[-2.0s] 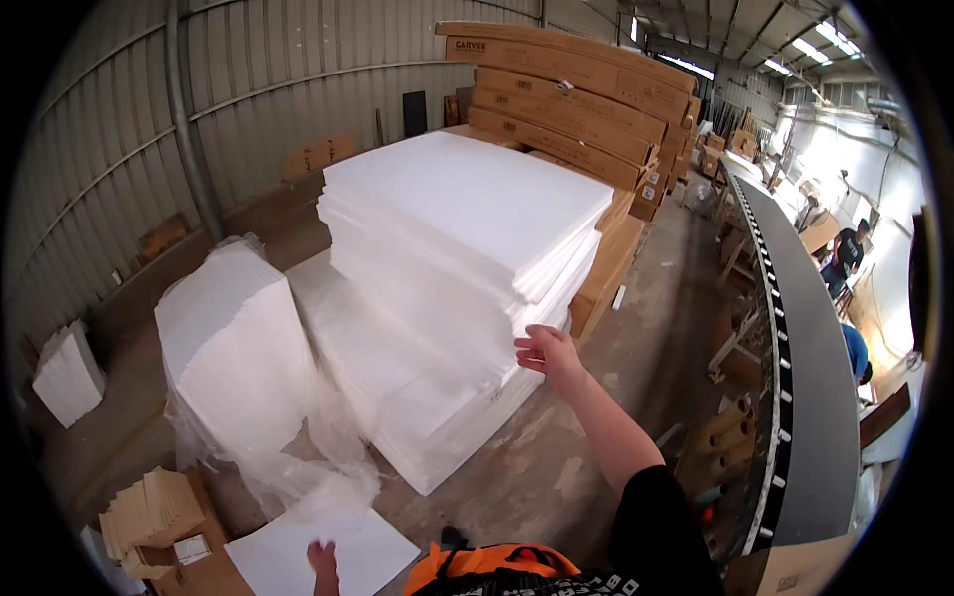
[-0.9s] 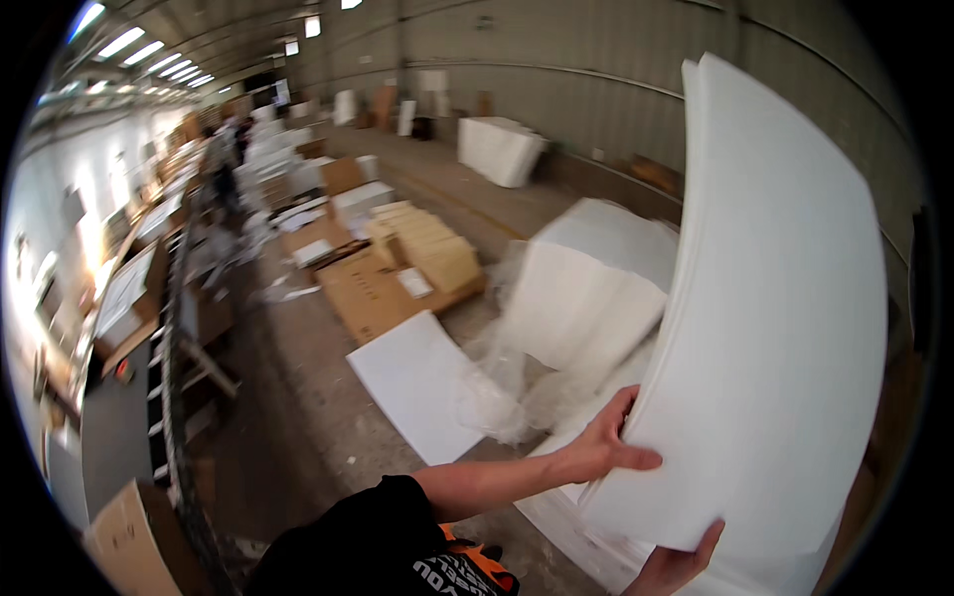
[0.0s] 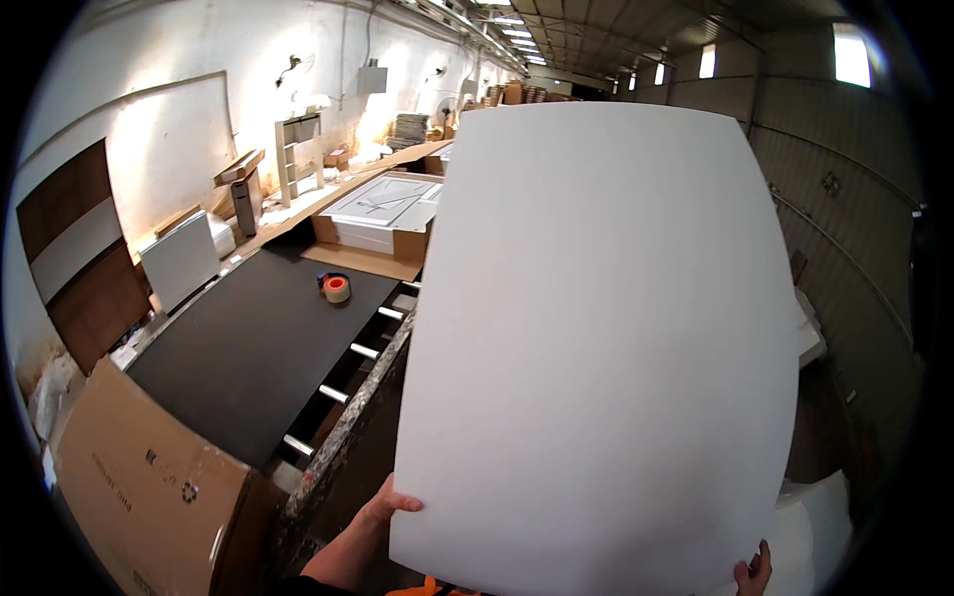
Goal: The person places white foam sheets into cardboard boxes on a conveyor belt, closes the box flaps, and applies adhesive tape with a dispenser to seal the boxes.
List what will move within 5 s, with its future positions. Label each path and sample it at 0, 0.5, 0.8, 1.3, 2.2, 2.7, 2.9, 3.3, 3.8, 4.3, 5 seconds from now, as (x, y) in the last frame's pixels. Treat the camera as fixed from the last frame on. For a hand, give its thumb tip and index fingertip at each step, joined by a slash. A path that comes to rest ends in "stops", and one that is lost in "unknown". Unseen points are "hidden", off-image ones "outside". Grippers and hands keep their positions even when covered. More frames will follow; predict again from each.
bunch of white foam sheets: (599, 335) (473, 235) (412, 194) (217, 201) (183, 232) (250, 202) (272, 194) (333, 175) (475, 134) (495, 145) (378, 139)
white foam sheet: hidden hidden hidden (384, 160) (384, 221) (385, 222) (394, 217) (419, 177) stops
left hand: (420, 508)/(433, 468) (304, 375)/(298, 360) (262, 321)/(253, 323) (184, 303)/(175, 323) (218, 385)/(204, 408) (220, 322)/(204, 348) (232, 306)/(214, 332) (281, 267)/(255, 292) (382, 214)/(366, 226) (411, 195)/(401, 204) (415, 181)/(400, 200)
right hand: (741, 565)/(758, 545) (586, 376)/(601, 357) (512, 277)/(516, 263) (447, 195)/(457, 182) (419, 239)/(431, 248) (402, 252)/(410, 252) (393, 255)/(405, 252) (409, 237)/(407, 242) (540, 181)/(525, 181) (540, 193)/(546, 197) (501, 144)/(503, 147)

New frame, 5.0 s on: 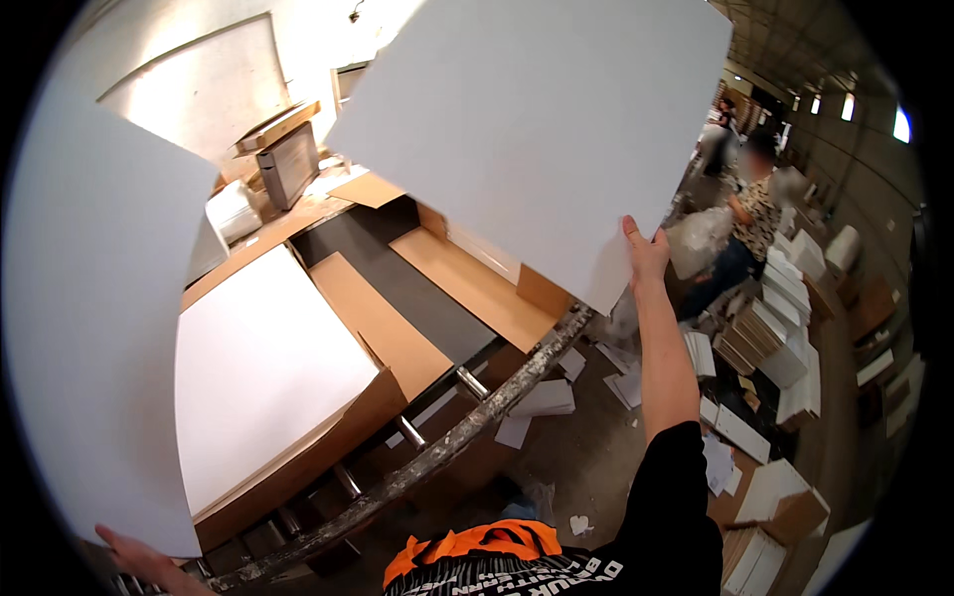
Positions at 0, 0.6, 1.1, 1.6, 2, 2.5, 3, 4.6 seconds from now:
bunch of white foam sheets: (97, 313) hidden (127, 184) (279, 203) (372, 155) (199, 305) hidden hidden
white foam sheet: (544, 119) (545, 195) (549, 200) (508, 193) stops
left hand: (94, 523)/(106, 521) (169, 579)/(171, 573) (198, 400)/(197, 400) (221, 403)/(214, 400) (216, 433)/(207, 430) outside outside unknown
right hand: (627, 217)/(635, 220) (574, 243)/(594, 254) (560, 261)/(577, 256) (584, 195)/(584, 186) (578, 278)/(545, 273) (483, 383)/(460, 375) (275, 576)/(265, 561) unknown

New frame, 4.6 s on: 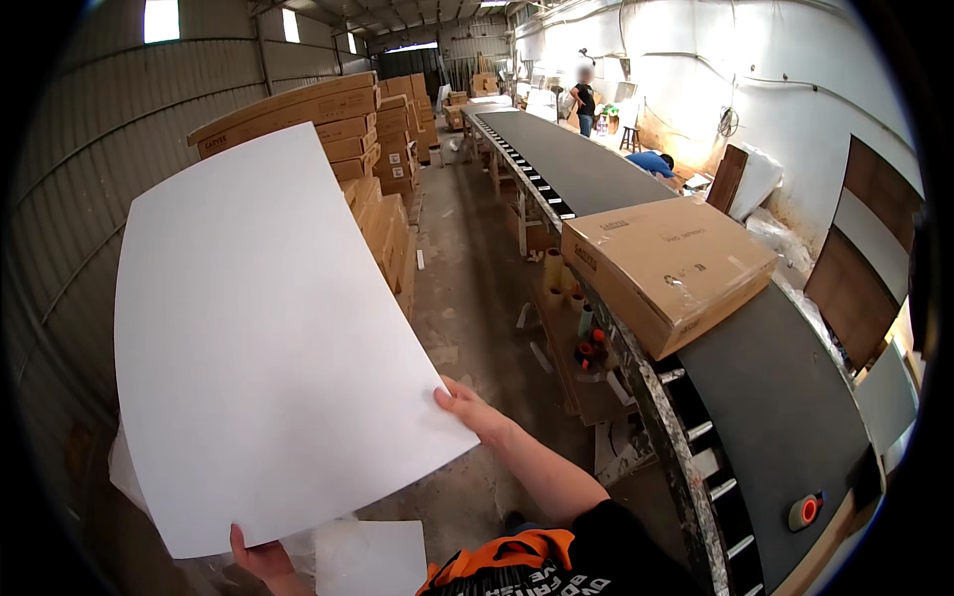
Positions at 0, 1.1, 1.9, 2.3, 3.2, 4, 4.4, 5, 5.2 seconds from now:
left hand: (228, 528)/(230, 503) (347, 240)/(354, 247) (694, 522)/(700, 516) (763, 495)/(785, 476) unknown
right hand: (431, 392)/(414, 387) (569, 369)/(599, 355) unknown

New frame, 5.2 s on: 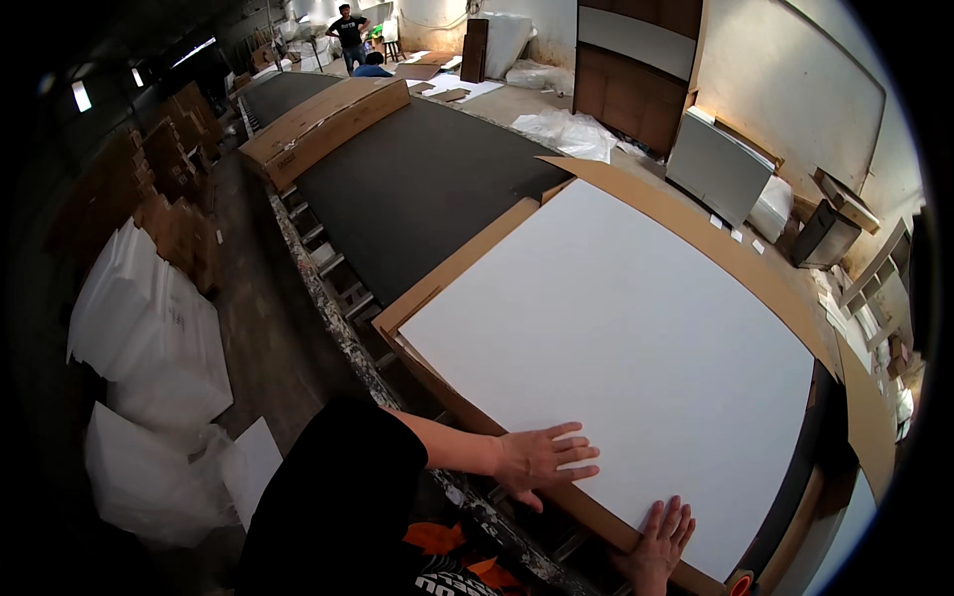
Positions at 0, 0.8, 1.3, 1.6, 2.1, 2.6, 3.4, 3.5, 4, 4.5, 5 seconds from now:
large brown cardboard box: (611, 365) (656, 380) (641, 354) (620, 340) (640, 302) (643, 353) (665, 377) (665, 375) (670, 393) (668, 391) (682, 393)
orange and blue tape dispenser: (739, 586) (739, 586) (739, 586) (739, 586) (739, 586) (739, 586) (739, 586) (739, 586) (739, 586) (739, 586) (695, 546)
left hand: (535, 507)/(593, 467) (532, 515)/(592, 494) (502, 527)/(558, 508) (523, 535)/(563, 525) (526, 531)/(576, 513) (524, 489)/(576, 475) (566, 479)/(651, 425) (557, 475)/(634, 432) (547, 467)/(619, 446) (576, 493)/(643, 465) (576, 492)/(643, 472)
right hand: (617, 550)/(664, 505) (587, 535)/(623, 486) (817, 370)/(804, 366) (804, 361)/(801, 350) (806, 369)/(808, 355) (763, 471)/(755, 471) (615, 523)/(650, 509) (612, 517)/(639, 512) (659, 505)/(673, 502) (663, 541)/(674, 539) (686, 549)/(691, 557)

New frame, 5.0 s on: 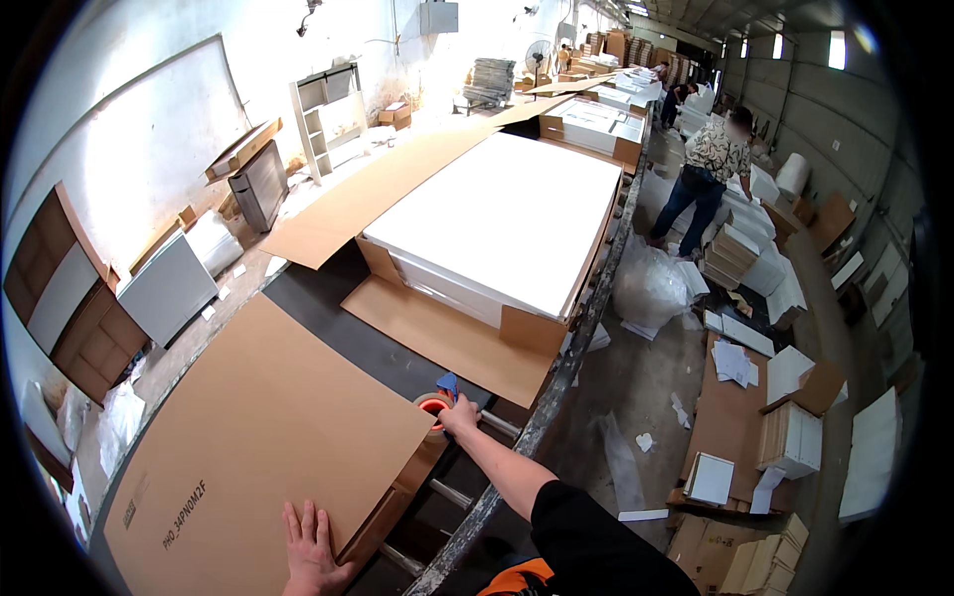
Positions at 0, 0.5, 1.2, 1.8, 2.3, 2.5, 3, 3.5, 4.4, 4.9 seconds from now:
large brown cardboard box: (261, 462) (252, 479) (242, 494) (241, 525) (221, 540) (209, 556) (183, 594) (178, 590) outside outside
orange and blue tape dispenser: (438, 405) (302, 418) (414, 532) (235, 550) outside outside outside outside hidden hidden
left hand: (349, 561)/(319, 511) (356, 548)/(315, 504) (347, 555)/(304, 514) outside/(269, 586) outside/(271, 594) outside/(274, 590) outside outside unknown
right hand: (443, 413)/(458, 398) (323, 453)/(314, 417) (402, 555)/(397, 542) (262, 575)/(251, 554) outside outside outside outside unknown

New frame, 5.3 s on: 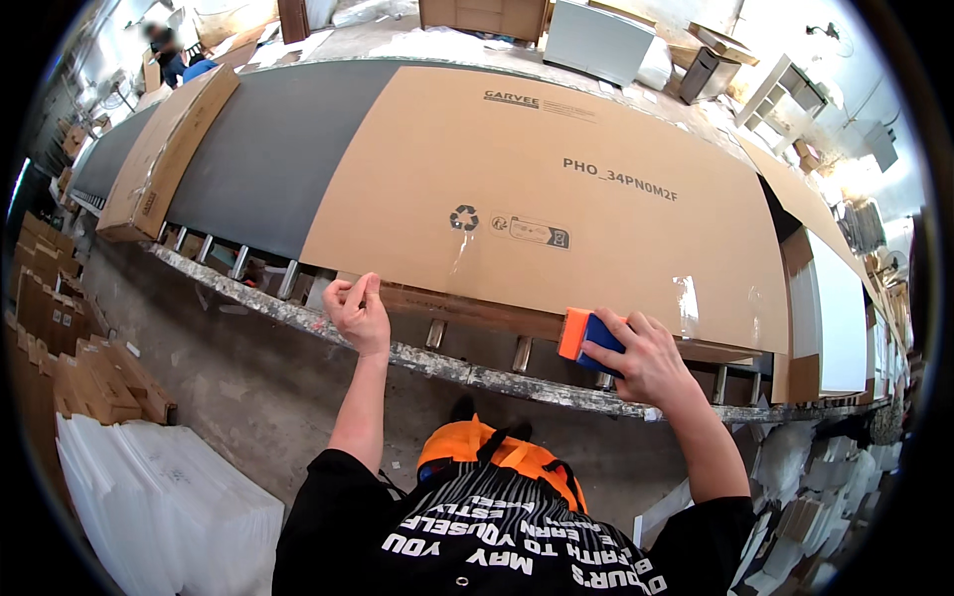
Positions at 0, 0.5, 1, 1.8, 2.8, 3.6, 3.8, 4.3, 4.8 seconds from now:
large brown cardboard box: (559, 209) (559, 209) (629, 232) (660, 227) (567, 204) (492, 186) (492, 180) (531, 199) (508, 185)
orange and blue tape dispenser: (593, 341) (568, 324) (617, 334) (731, 362) (619, 306) stops
left hand: (374, 277)/(367, 277) (341, 267)/(311, 269) (387, 270)/(383, 245) (688, 323)/(713, 300) (474, 315)/(471, 247) (390, 251)/(405, 193) (345, 154)/(317, 143) (491, 350)/(497, 302) (524, 253)/(479, 210)
right hand: (626, 374)/(593, 349) (575, 358)/(558, 329) (617, 356)/(617, 348) (719, 358)/(726, 337) (733, 299)/(720, 301) (678, 366)/(671, 352) (664, 378)/(658, 368) (629, 363)/(657, 371) (627, 273)/(656, 254)

